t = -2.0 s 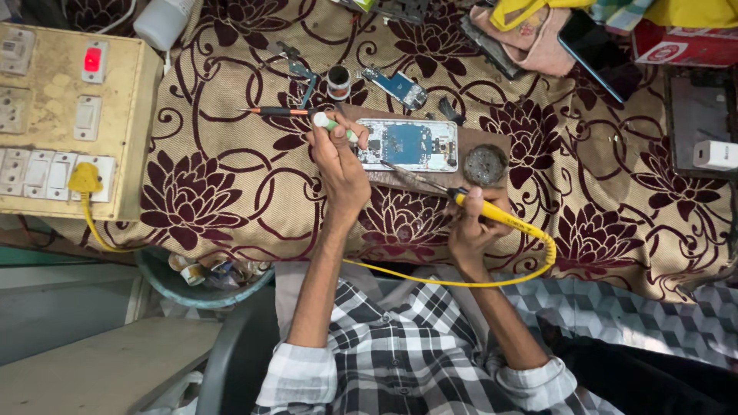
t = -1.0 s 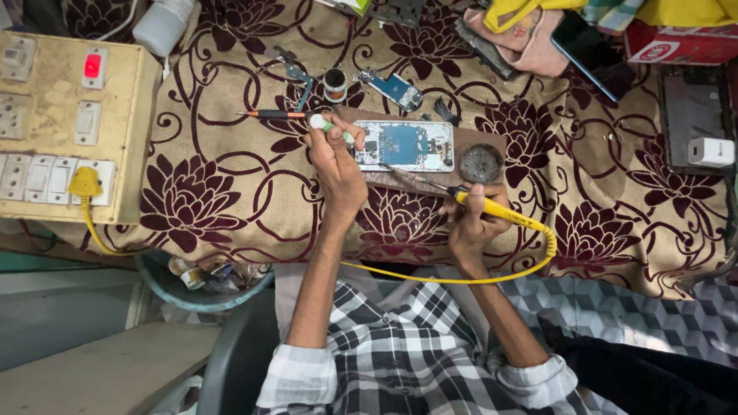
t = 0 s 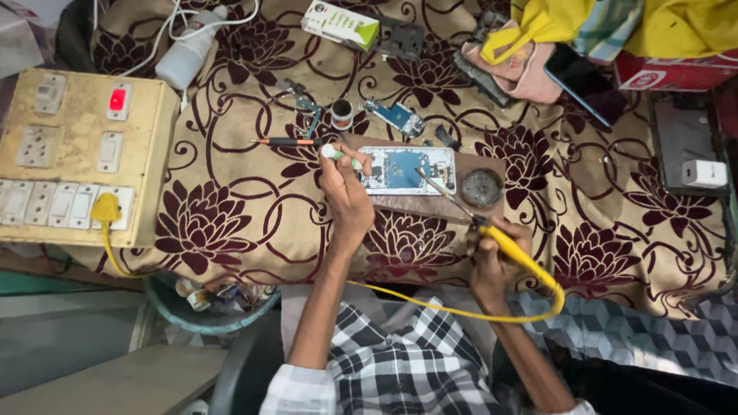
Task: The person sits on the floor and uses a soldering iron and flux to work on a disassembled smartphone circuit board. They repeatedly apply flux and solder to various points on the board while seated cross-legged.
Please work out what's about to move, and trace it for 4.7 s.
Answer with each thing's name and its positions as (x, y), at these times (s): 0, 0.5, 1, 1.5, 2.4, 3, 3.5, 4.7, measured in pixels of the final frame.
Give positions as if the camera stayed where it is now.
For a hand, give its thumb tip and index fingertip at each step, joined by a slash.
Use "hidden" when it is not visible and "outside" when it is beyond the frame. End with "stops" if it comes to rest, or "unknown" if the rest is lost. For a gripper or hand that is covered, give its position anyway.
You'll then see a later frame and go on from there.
yellow soldering iron: (485, 227) (484, 229) (472, 233) (472, 234) (476, 233) (475, 223) (480, 231) (491, 231)
right hand: (491, 240)/(499, 222) (486, 222)/(484, 218) (468, 227)/(469, 224) (468, 227)/(472, 227) (475, 224)/(476, 224) (472, 216)/(470, 215) (480, 222)/(479, 224) (493, 223)/(491, 225)

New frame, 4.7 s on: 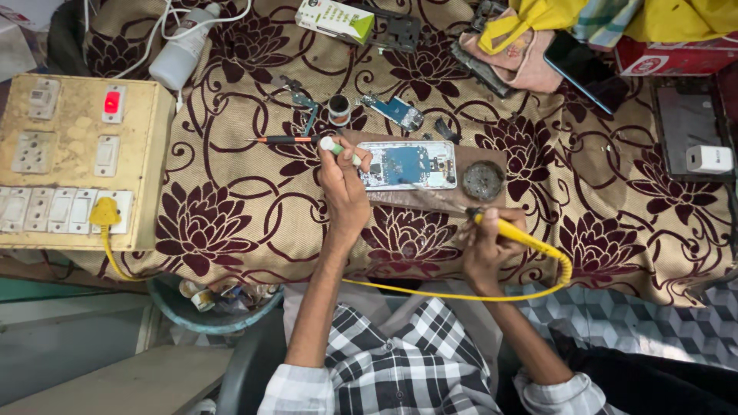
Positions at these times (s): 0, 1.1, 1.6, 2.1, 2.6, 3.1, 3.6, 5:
yellow soldering iron: (489, 221) (509, 214) (506, 210) (500, 199) (499, 206) (523, 208) (506, 230) (514, 234)
right hand: (491, 213)/(489, 215) (511, 206)/(509, 206) (506, 201)/(505, 205) (503, 183)/(499, 203) (506, 195)/(498, 210) (523, 214)/(531, 203) (506, 226)/(511, 222) (521, 224)/(515, 229)

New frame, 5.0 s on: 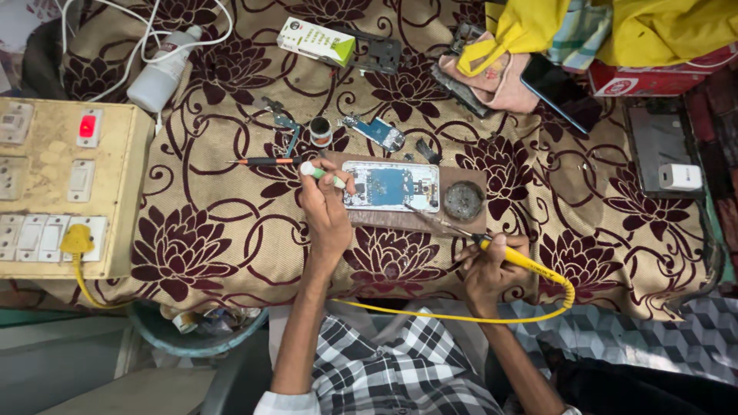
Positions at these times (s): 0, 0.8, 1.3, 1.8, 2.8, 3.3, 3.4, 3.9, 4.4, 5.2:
yellow soldering iron: (495, 248) (497, 246) (496, 246) (496, 247) (495, 245) (493, 242) (495, 243) (495, 242) (490, 244) (481, 232)
green screwdriver with white cap: (327, 178) (330, 178) (330, 178) (331, 177) (332, 178) (331, 176) (332, 176) (333, 177) (355, 162) (343, 154)
left hand: (325, 175)/(334, 170) (327, 175)/(337, 172) (327, 177)/(339, 175) (328, 175)/(340, 173) (328, 176)/(339, 176) (327, 178)/(341, 175) (327, 177)/(340, 176) (329, 178)/(340, 176) (351, 160)/(366, 163) (342, 151)/(354, 148)
right hand: (501, 238)/(496, 243) (504, 237)/(501, 239) (503, 238)/(498, 242) (503, 240)/(498, 239) (502, 236)/(498, 238) (500, 235)/(495, 237) (502, 236)/(497, 237) (498, 234)/(495, 235) (496, 236)/(493, 239) (478, 229)/(483, 223)

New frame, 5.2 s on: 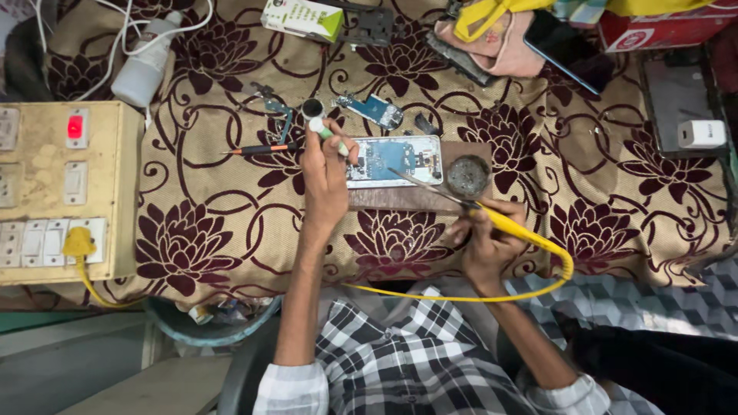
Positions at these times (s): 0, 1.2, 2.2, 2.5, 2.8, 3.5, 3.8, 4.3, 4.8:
yellow soldering iron: (484, 213) (456, 203) (447, 209) (436, 221) (436, 226) (440, 228) (433, 226) (433, 207) (439, 132)
right hand: (481, 210)/(486, 203) (453, 192)/(454, 197) (444, 199)/(446, 204) (431, 212)/(440, 218) (433, 210)/(442, 222) (441, 216)/(445, 225) (433, 214)/(439, 220) (430, 193)/(434, 207) (431, 127)/(428, 127)

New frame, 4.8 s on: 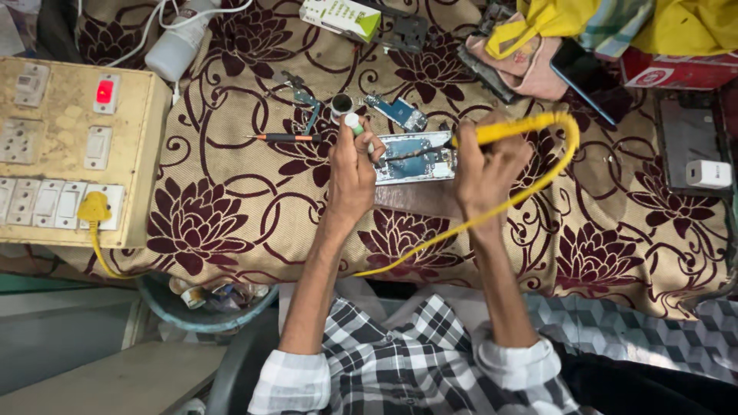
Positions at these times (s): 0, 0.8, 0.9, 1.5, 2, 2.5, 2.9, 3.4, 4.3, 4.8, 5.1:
yellow soldering iron: (472, 136) (479, 137) (490, 148) (487, 212) (477, 214) (477, 216) (487, 219) (488, 214) (484, 218) stops
left hand: (360, 132)/(371, 126) (362, 132)/(371, 124) (361, 134)/(372, 124) (369, 139)/(379, 127) (364, 135)/(377, 130) (361, 140)/(375, 127) (361, 127)/(378, 127) (365, 137)/(378, 137) (366, 136)/(380, 142) (368, 140)/(382, 140) (365, 141)/(379, 145)
right hand: (465, 130)/(462, 130) (473, 135)/(474, 146) (481, 137)/(478, 146) (490, 202)/(489, 208) (480, 204)/(482, 207) (478, 205)/(481, 209) (487, 214)/(490, 213) (490, 206)/(491, 208) (485, 210)/(488, 213) stops

